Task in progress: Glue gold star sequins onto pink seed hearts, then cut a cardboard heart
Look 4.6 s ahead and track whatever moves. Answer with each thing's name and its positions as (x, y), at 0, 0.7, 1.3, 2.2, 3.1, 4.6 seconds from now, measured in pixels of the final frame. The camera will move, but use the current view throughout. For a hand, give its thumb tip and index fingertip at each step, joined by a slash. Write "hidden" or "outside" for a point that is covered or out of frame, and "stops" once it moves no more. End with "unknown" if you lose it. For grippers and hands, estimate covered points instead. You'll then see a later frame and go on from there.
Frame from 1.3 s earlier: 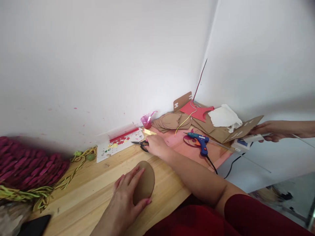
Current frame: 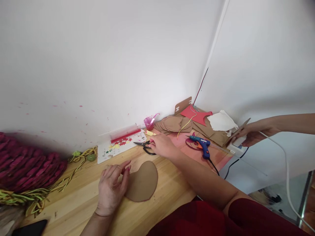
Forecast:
long rainbow cord: (188, 123) (189, 120) (157, 137) (153, 140) stops
left hand: (129, 169)/(130, 163) (127, 168)/(130, 164) (129, 169)/(132, 167) (131, 167)/(134, 170) (126, 162)/(131, 166) (131, 168)/(135, 169)
right hand: (150, 145)/(150, 140) (175, 128)/(177, 124) (131, 160)/(131, 160) (130, 163)/(130, 164) stops

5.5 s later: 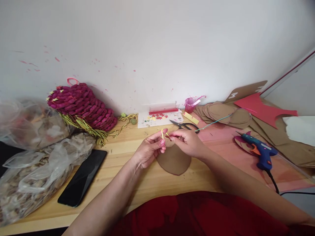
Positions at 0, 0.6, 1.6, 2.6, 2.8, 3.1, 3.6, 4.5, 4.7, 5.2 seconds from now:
black scissors: (185, 127) (185, 127) (185, 127) (182, 121) (184, 117) (169, 148) (169, 154) (174, 152) (166, 155) (174, 150)
long rainbow cord: (203, 128) (202, 133) (203, 134) (188, 141) (186, 139) (194, 135) (194, 133) (196, 133) (197, 132) (185, 136)
left hand: (167, 141)/(167, 130) (172, 145)/(167, 128) (165, 137)/(159, 127) (158, 132)/(151, 121) (157, 131)/(150, 121) (153, 129)/(146, 119) (154, 129)/(145, 118) (156, 131)/(146, 118) (149, 127)/(138, 116) (155, 130)/(146, 119)
right hand: (171, 137)/(167, 139) (166, 140)/(164, 146) (164, 145)/(164, 149) (185, 127)/(184, 123) (182, 121)/(181, 122) (165, 147)/(167, 153) (171, 138)/(162, 163) (168, 139)/(167, 159) (160, 154)/(166, 159) (181, 136)/(183, 134)

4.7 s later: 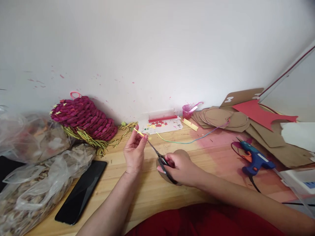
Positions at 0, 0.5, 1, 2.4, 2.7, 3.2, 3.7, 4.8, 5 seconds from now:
long rainbow cord: (196, 140) (184, 143) (196, 140) (235, 118) (241, 119) stops
short neon yellow cord piece: (140, 132) (145, 134) (152, 136) hidden (157, 140) (160, 142) (161, 142) (160, 145) (159, 145)
left hand: (148, 136)/(137, 125) (154, 139)/(145, 128) (156, 143)/(152, 132) unknown
right hand: (159, 164)/(167, 169) (181, 144)/(182, 141) (198, 134)/(198, 129) (196, 114)/(196, 115) (168, 141)/(166, 145) (163, 151)/(164, 155) (163, 151)/(164, 154) (165, 157)/(165, 159) (164, 155)/(163, 159)

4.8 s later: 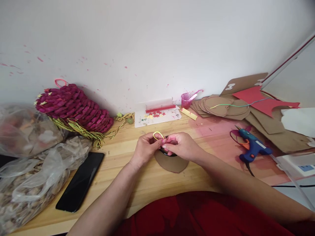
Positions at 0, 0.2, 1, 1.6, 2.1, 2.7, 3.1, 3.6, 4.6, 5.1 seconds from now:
left hand: (167, 142)/(163, 141) (165, 140)/(162, 142) (166, 140)/(162, 140) (155, 131)/(157, 127) (165, 140)/(168, 137) (165, 139)/(165, 139) (165, 140)/(165, 138) (165, 139)/(165, 139) (165, 137)/(163, 140) (163, 136)/(160, 139)

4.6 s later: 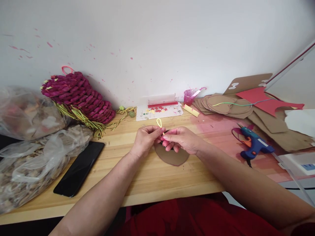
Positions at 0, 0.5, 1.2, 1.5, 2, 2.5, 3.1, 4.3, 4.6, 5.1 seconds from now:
black scissors: (164, 142) (164, 142) (164, 142) (164, 142) (167, 139) (167, 139) (179, 130) (188, 129) stops
short neon yellow cord piece: (159, 124) (158, 124) (161, 124) (160, 124) (152, 119) (155, 119) (163, 129) (161, 126) (162, 128) (155, 124)
left hand: (167, 128)/(164, 132) (165, 127)/(162, 131) (167, 129)/(164, 134) (166, 128)/(162, 132) (158, 121)/(156, 127) (161, 123)/(158, 129) (169, 131)/(163, 135) (166, 130)/(164, 136) (166, 130)/(162, 136) (160, 126)/(156, 129)
right hand: (162, 136)/(163, 140) (163, 136)/(163, 140) (161, 137)/(163, 142) (161, 138)/(165, 143) (171, 145)/(173, 139) (174, 141)/(174, 141) (187, 135)/(190, 137) (162, 139)/(165, 146) (162, 140)/(164, 147) (160, 145)/(162, 151)

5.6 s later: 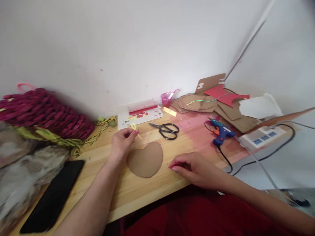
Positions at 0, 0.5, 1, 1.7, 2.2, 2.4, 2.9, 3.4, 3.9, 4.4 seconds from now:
short neon yellow cord piece: (135, 130) (140, 134) (142, 136) (152, 142) stops
yellow and black twisted cord: (96, 136) (96, 136) (96, 136) (96, 136) (96, 136) (96, 136) (96, 136) (96, 136) (97, 132) (91, 125)
left hand: (139, 131)/(136, 136) (142, 134)/(138, 140) (144, 137)/(140, 142) (137, 131)/(137, 137) (124, 125)/(127, 127) (125, 125)/(128, 127) (76, 115)/(89, 125) (83, 136)/(87, 137) (97, 134)/(94, 137) (88, 125)/(87, 126)
right hand: (172, 167)/(169, 171) (196, 154)/(200, 160) (184, 161)/(186, 168) (172, 155)/(176, 161) (131, 118)/(137, 124) (136, 121)/(139, 125) (135, 126)/(139, 131) stops

